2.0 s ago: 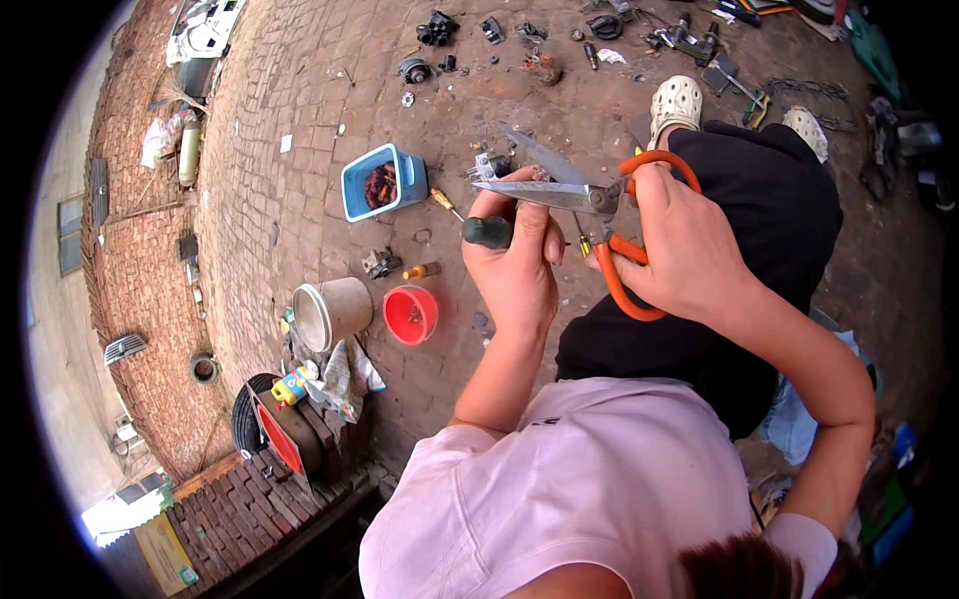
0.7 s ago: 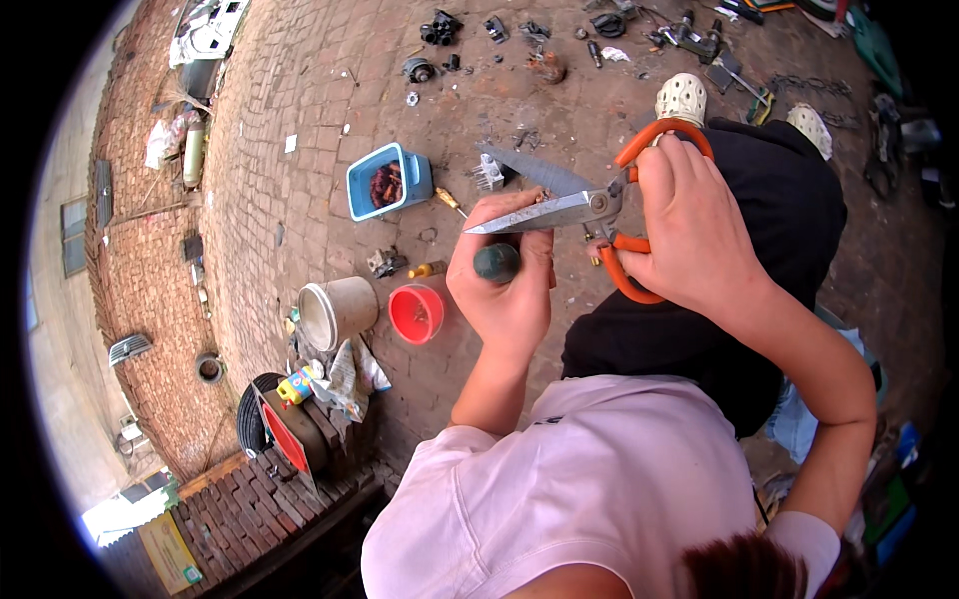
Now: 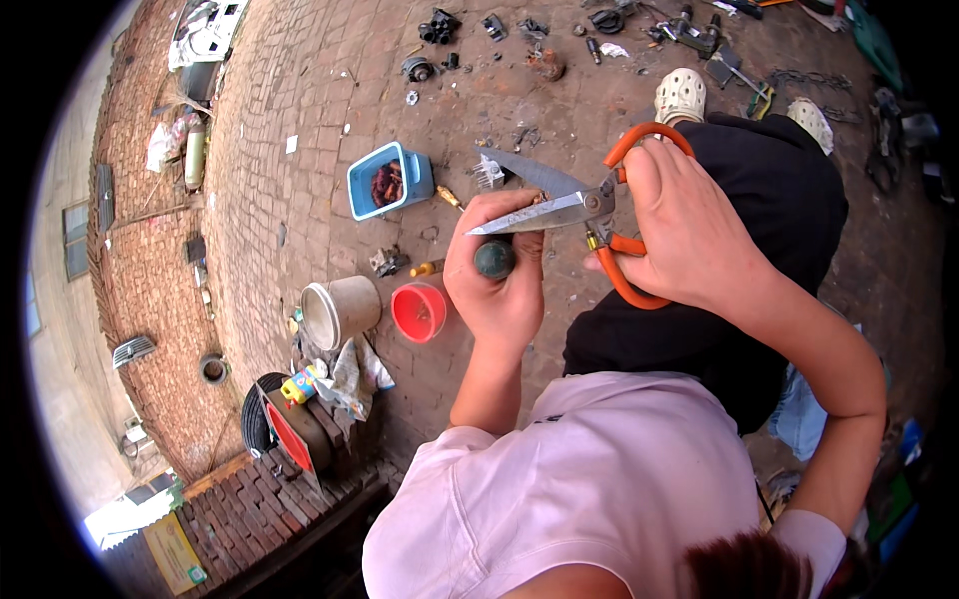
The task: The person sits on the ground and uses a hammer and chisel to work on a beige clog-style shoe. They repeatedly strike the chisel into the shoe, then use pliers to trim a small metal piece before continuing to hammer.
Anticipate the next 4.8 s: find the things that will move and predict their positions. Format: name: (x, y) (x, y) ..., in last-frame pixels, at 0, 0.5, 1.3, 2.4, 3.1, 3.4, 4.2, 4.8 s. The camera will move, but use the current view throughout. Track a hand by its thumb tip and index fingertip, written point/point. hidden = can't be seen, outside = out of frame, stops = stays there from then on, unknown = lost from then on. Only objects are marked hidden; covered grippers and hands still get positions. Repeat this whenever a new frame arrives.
orange-handled scissors: (592, 202) (584, 214) (580, 237) (579, 213) (610, 111) (622, 120) (633, 113) (719, 139)
screwdriver with dark green handle: (494, 259) (492, 258) (494, 257) (480, 247) (484, 247) (478, 231) (505, 244) (530, 256)
small copper and metal piece: (539, 198) hidden hidden hidden (530, 207) (527, 193) (571, 211) (614, 229)
left hand: (538, 216)/(528, 205) (530, 216)/(525, 209) (524, 214)/(517, 214) (514, 215)/(502, 203) (528, 210)/(527, 202) (522, 199)/(521, 190) (701, 278)/(741, 276) (605, 245)/(595, 212)
right hand: (604, 255)/(628, 173) (595, 261)/(625, 206) (573, 291)/(612, 247) (578, 275)/(616, 203) (584, 148)/(643, 147) (598, 152)/(635, 165) (615, 148)/(648, 156) (634, 228)/(662, 202)

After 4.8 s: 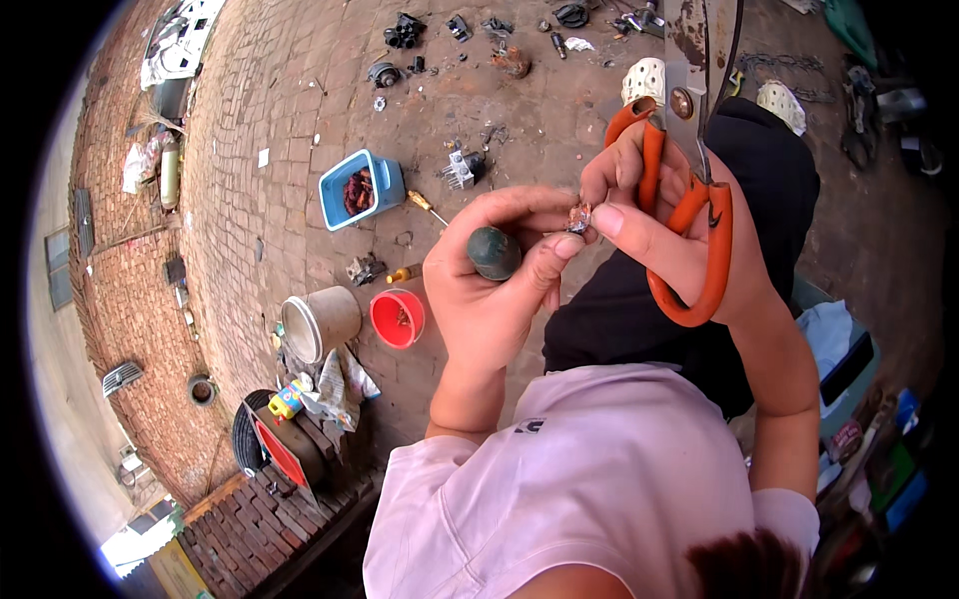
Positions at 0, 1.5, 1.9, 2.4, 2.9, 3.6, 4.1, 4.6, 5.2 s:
orange-handled scissors: (682, 120) (649, 123) (634, 130) (575, 193) (567, 192) (550, 184) (561, 184) (556, 188) (555, 191)
screwdriver with dark green handle: (494, 253) (481, 241) (474, 238) (430, 237) (420, 250) (416, 245) (417, 229) (413, 226) (412, 218)
small copper and metal piece: (578, 220) (546, 195) (542, 192) (501, 192) (489, 190) (479, 183) (473, 179) (480, 191) (485, 195)
left hand: (571, 236)/(559, 204) (541, 212)/(528, 195) (529, 206)/(526, 197) (479, 211)/(483, 190) (470, 215)/(471, 194) (455, 202)/(462, 200) (441, 200)/(462, 184) (447, 206)/(470, 193) (457, 199)/(473, 204)
right hand: (599, 217)/(626, 189) (569, 196)/(604, 172) (565, 190)/(594, 162) (558, 231)/(610, 156) (544, 236)/(603, 165) (537, 236)/(583, 165) (543, 243)/(587, 166) (545, 234)/(591, 159) (556, 235)/(588, 159)

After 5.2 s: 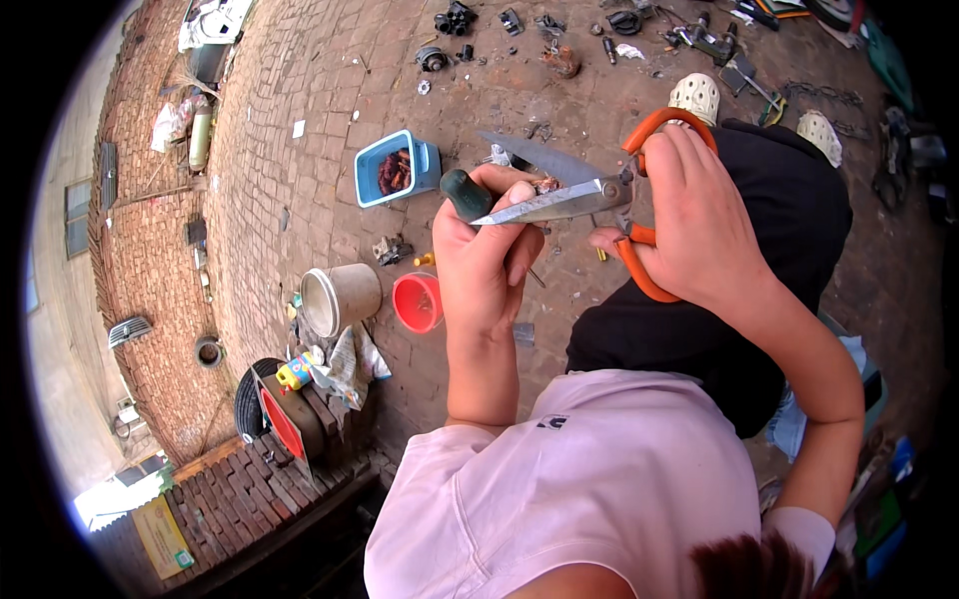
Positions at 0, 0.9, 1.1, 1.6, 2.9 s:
left hand: (518, 185)/(532, 193) (511, 187)/(528, 183) (505, 189)/(520, 175) (509, 176)/(531, 184) (505, 181)/(527, 183)
right hand: (604, 235)/(645, 165) (593, 239)/(632, 163) (591, 241)/(627, 167) (594, 234)/(631, 156) (587, 235)/(625, 163)

